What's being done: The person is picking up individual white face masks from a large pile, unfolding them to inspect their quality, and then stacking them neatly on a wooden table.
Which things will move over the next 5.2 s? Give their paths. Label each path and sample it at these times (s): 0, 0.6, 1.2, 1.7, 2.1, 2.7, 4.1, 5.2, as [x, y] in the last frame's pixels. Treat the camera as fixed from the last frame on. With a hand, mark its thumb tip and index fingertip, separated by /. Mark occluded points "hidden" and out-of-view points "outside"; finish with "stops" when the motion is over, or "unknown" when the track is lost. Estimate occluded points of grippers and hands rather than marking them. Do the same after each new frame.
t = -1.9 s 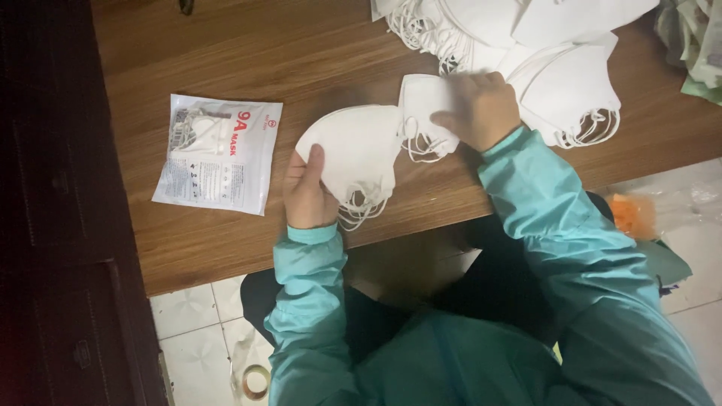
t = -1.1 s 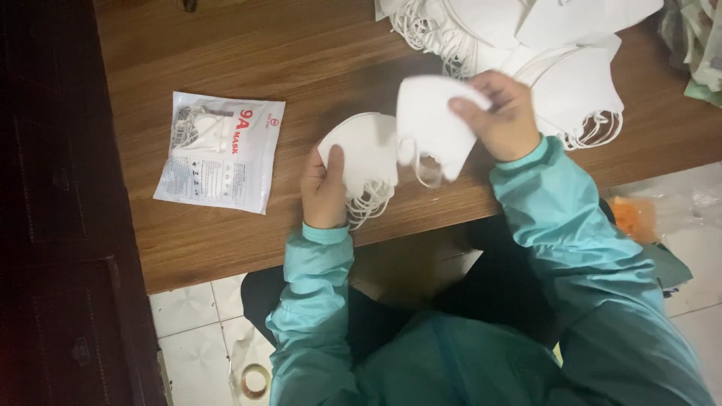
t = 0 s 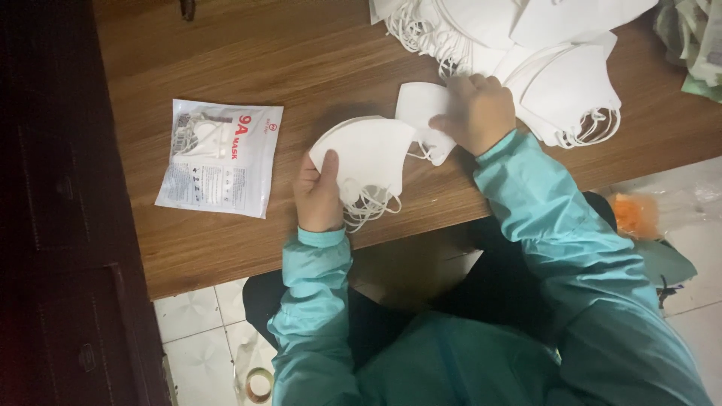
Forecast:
stack of white face masks: [364, 160] [364, 161] [372, 169] [353, 157] [362, 160] [370, 169] [381, 156] [386, 163]
white folded face mask: [429, 115] [437, 114] [395, 172] hidden hidden hidden hidden hidden
white folded face mask: hidden hidden [441, 109] [433, 122] [438, 116] [391, 181] hidden hidden
white folded face mask: hidden hidden hidden hidden hidden hidden [447, 89] [390, 162]
left hand: [331, 152]/[331, 138] [336, 152]/[338, 138] [368, 160]/[362, 135] [317, 153]/[303, 132] [339, 159]/[338, 145] [374, 163]/[371, 155] [358, 142]/[356, 143] [365, 148]/[367, 144]
right hand: [432, 122]/[452, 86] [457, 95]/[464, 90] [400, 150]/[401, 141] [439, 121]/[452, 90] [449, 104]/[453, 84] [393, 158]/[393, 153] [468, 79]/[466, 57] [405, 129]/[406, 123]

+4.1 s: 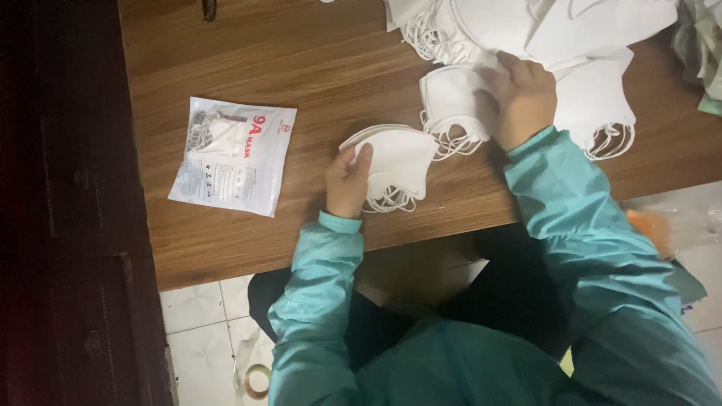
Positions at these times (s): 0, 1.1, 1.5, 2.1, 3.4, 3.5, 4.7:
stack of white face masks: [391, 162] [396, 170] [381, 163] [376, 163] [393, 169] [391, 167] [379, 164]
white folded face mask: [460, 99] [401, 169] hidden hidden hidden hidden hidden
white folded face mask: hidden [457, 93] [454, 99] [468, 90] [398, 167] hidden hidden
white folded face mask: hidden hidden hidden hidden [466, 95] [466, 99] [479, 85]
left hand: [369, 148]/[367, 149] [376, 155]/[378, 151] [352, 153]/[358, 146] [349, 154]/[355, 146] [369, 154]/[369, 150] [365, 153]/[365, 147] [352, 154]/[351, 147]
right hand: [482, 91]/[481, 69] [416, 137]/[418, 132] [476, 107]/[488, 67] [502, 74]/[512, 62] [455, 110]/[466, 98] [481, 101]/[490, 71] [502, 71]/[513, 62]

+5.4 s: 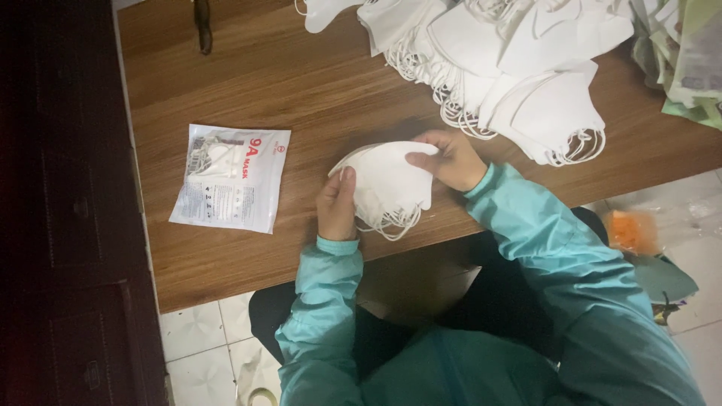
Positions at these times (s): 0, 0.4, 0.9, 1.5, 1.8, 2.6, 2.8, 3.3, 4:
stack of white face masks: [377, 186] [363, 179] [379, 187] [381, 192] [387, 177] [395, 204] [391, 188] [391, 187] [369, 174]
white folded face mask: [395, 176] [419, 143] [390, 180] hidden hidden hidden hidden hidden hidden
left hand: [355, 166]/[359, 160] [340, 169]/[344, 166] [362, 173]/[357, 166] [356, 181]/[337, 154] [336, 181]/[354, 163] [332, 192]/[357, 157] [413, 230]/[362, 157] [402, 214]/[363, 158] [353, 170]/[357, 159]
right hand: [404, 156]/[406, 151] [439, 121]/[436, 120] [401, 151]/[399, 148] [394, 199]/[383, 165] [402, 178]/[399, 166] [413, 214]/[393, 179] [403, 199]/[390, 152] [406, 198]/[386, 146] [409, 165]/[401, 140]

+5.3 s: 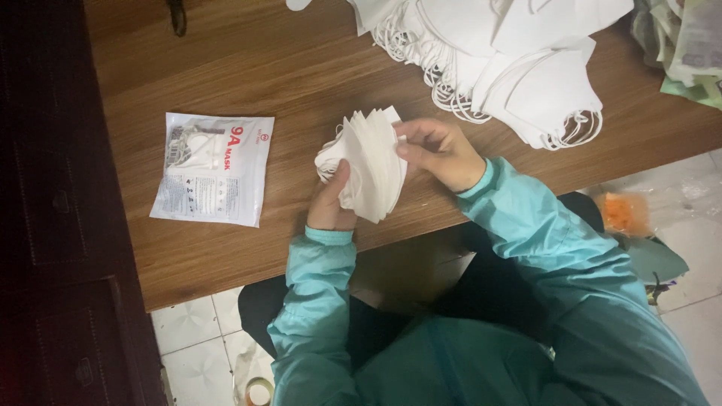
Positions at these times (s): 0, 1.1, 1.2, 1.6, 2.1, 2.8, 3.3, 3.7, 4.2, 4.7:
left hand: [347, 157]/[357, 144] [346, 157]/[356, 145] [347, 159]/[356, 145] [351, 160]/[357, 146] [352, 157]/[359, 141] [348, 147]/[361, 135] [353, 148]/[364, 138] [353, 151]/[361, 141] [357, 141]/[365, 136] [351, 151]/[357, 141]
right hand: [393, 149]/[388, 132] [398, 159]/[392, 133] [398, 154]/[391, 108] [397, 149]/[390, 127] [394, 162]/[388, 133] [393, 151]/[384, 130] [393, 155]/[385, 132] [397, 150]/[389, 110] [391, 153]/[383, 128] [394, 146]/[384, 131]

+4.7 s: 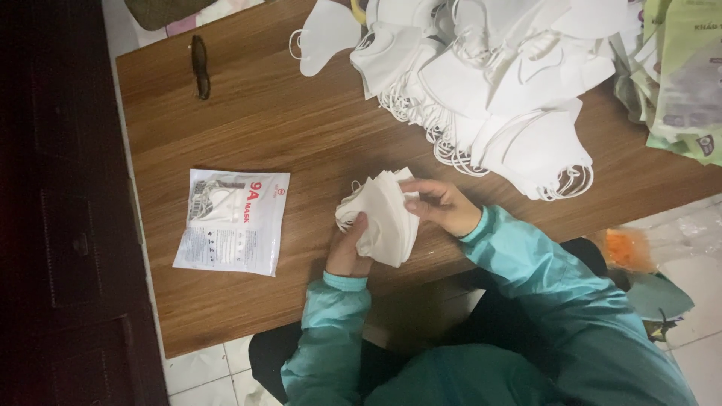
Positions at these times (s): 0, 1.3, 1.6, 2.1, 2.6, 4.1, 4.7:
stack of white face masks: [381, 217] [386, 219] [387, 218] [387, 219] [387, 220] [385, 231] [403, 223]
left hand: [364, 211]/[369, 198] [369, 212]/[377, 197] [370, 212]/[374, 197] [370, 213]/[376, 199] [371, 214]/[379, 201] [404, 267]/[336, 196] [408, 292]/[357, 195]
right hand: [403, 205]/[393, 189] [407, 207]/[397, 187] [407, 209]/[401, 180] [403, 219]/[396, 194] [403, 221]/[397, 193] [411, 229]/[402, 206] [411, 211]/[410, 195]

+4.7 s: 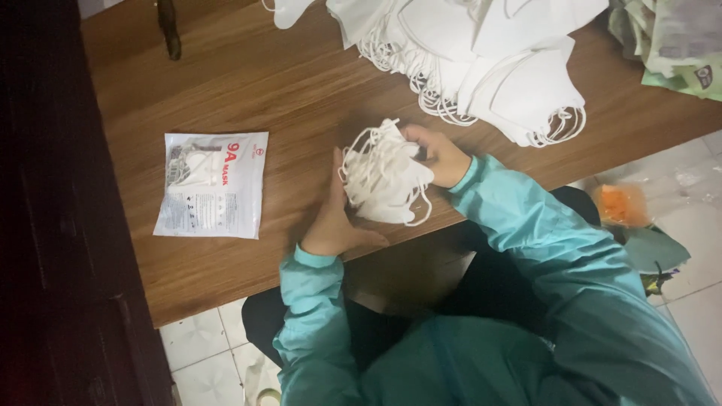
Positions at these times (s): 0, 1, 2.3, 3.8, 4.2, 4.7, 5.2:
stack of white face masks: [384, 175] [311, 163] [168, 222] [456, 133] [395, 183] [405, 180] [411, 202]
green plastic mask bag: [686, 32] [686, 32] [344, 176] [361, 183] [343, 188] [335, 194] [342, 199]
left hand: [390, 244]/[333, 147] [286, 178]/[240, 126] [192, 224]/[190, 203] [404, 175]/[394, 147] [389, 179]/[381, 171] [359, 176]/[363, 179] [383, 186]/[387, 188]
right hand: [392, 162]/[391, 147] [554, 87]/[554, 51] [308, 152]/[316, 119] [456, 124]/[458, 89] [396, 174]/[389, 151] [403, 177]/[396, 160] [395, 194]/[384, 182]

